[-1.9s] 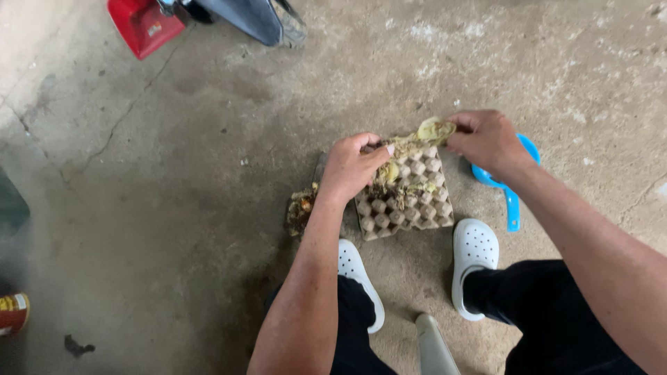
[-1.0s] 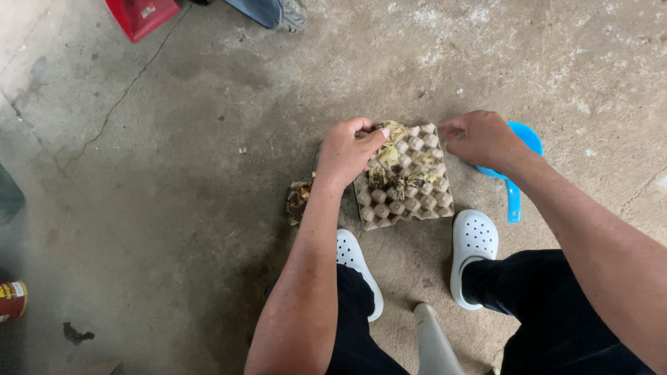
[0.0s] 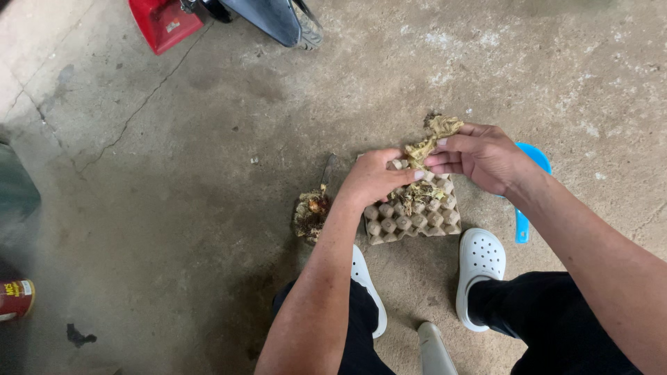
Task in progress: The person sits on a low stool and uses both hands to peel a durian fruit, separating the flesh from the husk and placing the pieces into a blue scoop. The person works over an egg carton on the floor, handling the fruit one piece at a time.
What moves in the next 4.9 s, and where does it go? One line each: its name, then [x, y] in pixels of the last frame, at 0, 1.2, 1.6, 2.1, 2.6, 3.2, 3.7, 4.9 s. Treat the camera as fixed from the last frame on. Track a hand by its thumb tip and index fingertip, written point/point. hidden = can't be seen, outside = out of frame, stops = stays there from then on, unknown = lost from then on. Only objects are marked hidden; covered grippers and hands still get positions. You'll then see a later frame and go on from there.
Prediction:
stringy yellowish fruit pulp clump: [432, 138] [420, 194] stops
left hand: [424, 175]/[412, 163] [404, 171]/[397, 163] [404, 172]/[400, 168] [403, 167]/[398, 165] [403, 167]/[398, 165] [404, 167]/[400, 166] [405, 167]/[400, 165] [403, 153]/[399, 155]
right hand: [444, 140]/[438, 140] [442, 158]/[447, 147] [439, 157]/[439, 145] [443, 154]/[440, 145] [443, 156]/[440, 148] [442, 156]/[441, 149] [441, 157]/[441, 149] [438, 204]/[433, 197]

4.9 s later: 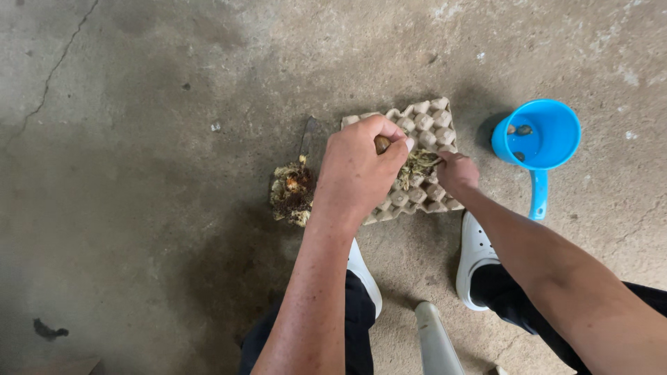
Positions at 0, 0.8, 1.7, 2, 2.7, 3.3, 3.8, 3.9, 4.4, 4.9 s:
pale green fruit pod: hidden hidden [418, 180] [420, 176] [417, 178] [448, 158] [452, 162] [446, 158] [437, 136] [434, 136]
left hand: [406, 142]/[401, 141] [406, 141]/[398, 139] [404, 145]/[400, 142] [404, 146]/[401, 140] [391, 147]/[395, 139] [414, 157]/[426, 154] [451, 181]/[446, 150] [446, 181]/[444, 156] [430, 151]/[419, 128] [421, 138]/[427, 117]
right hand: [443, 163]/[437, 153] [414, 188]/[408, 175] [417, 190]/[423, 178] [419, 184]/[423, 169] [415, 189]/[416, 173] [456, 174]/[447, 147] [460, 170]/[459, 142] [461, 167]/[459, 135] [466, 149]/[457, 131] [463, 154]/[458, 147]

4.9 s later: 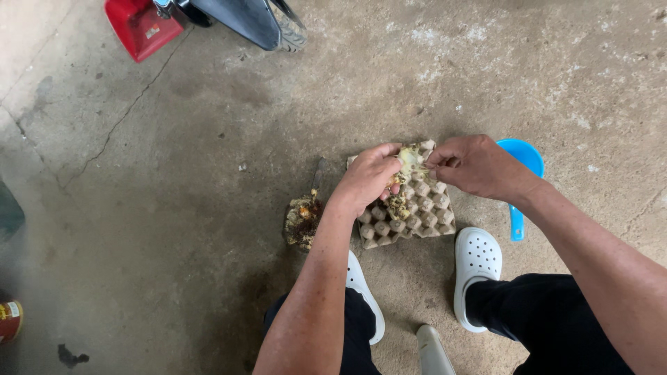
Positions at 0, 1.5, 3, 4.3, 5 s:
pale green fruit pod: [411, 161] [414, 156] [414, 157] [413, 145] [413, 145]
left hand: [401, 162]/[406, 150] [412, 169]/[421, 154] [406, 163]/[416, 142] [411, 152]/[414, 133] [409, 149]/[419, 140]
right hand: [432, 173]/[429, 169] [429, 159]/[435, 156] [425, 157]/[428, 159] [429, 156]/[430, 159] [431, 147]/[429, 153]

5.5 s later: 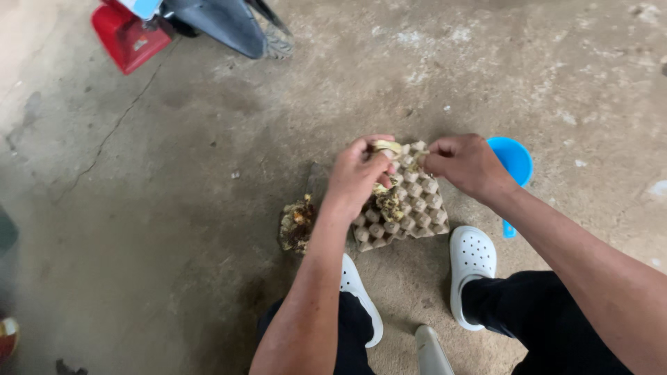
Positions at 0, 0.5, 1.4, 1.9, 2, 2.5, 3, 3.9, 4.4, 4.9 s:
pale green fruit pod: [387, 150] [403, 152] [406, 150] [410, 148] [409, 149] [406, 145] [408, 145] [403, 142] [407, 146] [408, 144]
left hand: [391, 156]/[396, 143] [403, 159]/[396, 150] [403, 150]/[401, 144] [404, 163]/[402, 139] [405, 163]/[401, 138] [406, 154]/[397, 143] stops
right hand: [428, 162]/[430, 168] [415, 167]/[415, 155] [426, 154]/[423, 147] [435, 148]/[425, 144] [434, 153]/[423, 150] [419, 163]/[422, 163] [425, 157]/[421, 157] [428, 152]/[419, 151] [421, 155]/[421, 155] [429, 151]/[428, 148]

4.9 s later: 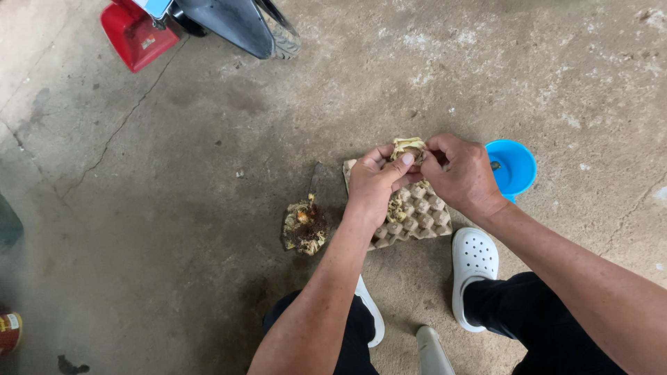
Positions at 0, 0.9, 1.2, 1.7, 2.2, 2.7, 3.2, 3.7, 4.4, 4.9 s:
pale green fruit pod: [409, 150] [413, 148] [410, 149] [413, 147] [418, 150] [419, 152] [424, 152] [430, 155] [423, 168] [429, 151]
left hand: [408, 155]/[408, 147] [405, 156]/[401, 142] [411, 158]/[403, 149] [400, 156]/[396, 140] [409, 161]/[411, 143] [412, 162]/[408, 146] [403, 168]/[403, 145] [402, 162]/[406, 134] [409, 163]/[414, 154] [401, 156]/[412, 140]
right hand: [429, 157]/[428, 153] [427, 152]/[422, 153] [421, 155]/[417, 156] [430, 149]/[428, 157] [425, 156]/[426, 159] [423, 157]/[426, 158] [427, 159]/[427, 147] [421, 166]/[422, 151] [420, 173]/[418, 155] [424, 156]/[418, 151]

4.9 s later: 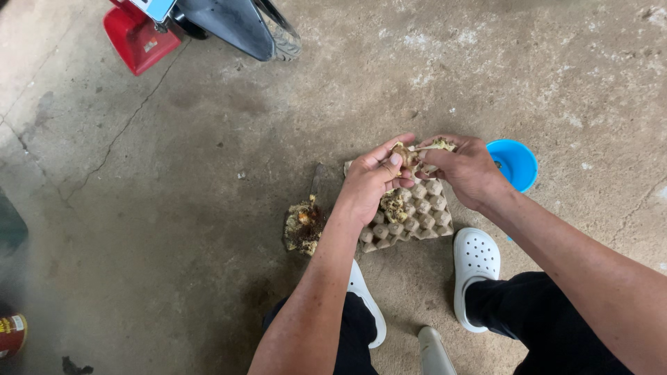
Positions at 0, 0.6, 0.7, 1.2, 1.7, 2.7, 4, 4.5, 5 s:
left hand: [402, 155]/[412, 138] [403, 162]/[402, 154] [404, 165]/[405, 153] [405, 172]/[410, 153] [412, 170]/[417, 153] [390, 149]/[399, 140] [394, 156]/[404, 151] [402, 163]/[412, 157] [403, 163]/[408, 155]
right hand: [424, 154]/[419, 150] [432, 154]/[428, 146] [424, 157]/[418, 147] [415, 164]/[417, 155] [426, 162]/[426, 158] [426, 157]/[423, 161] [426, 164]/[426, 168] [406, 175]/[400, 151] [431, 151]/[417, 142]

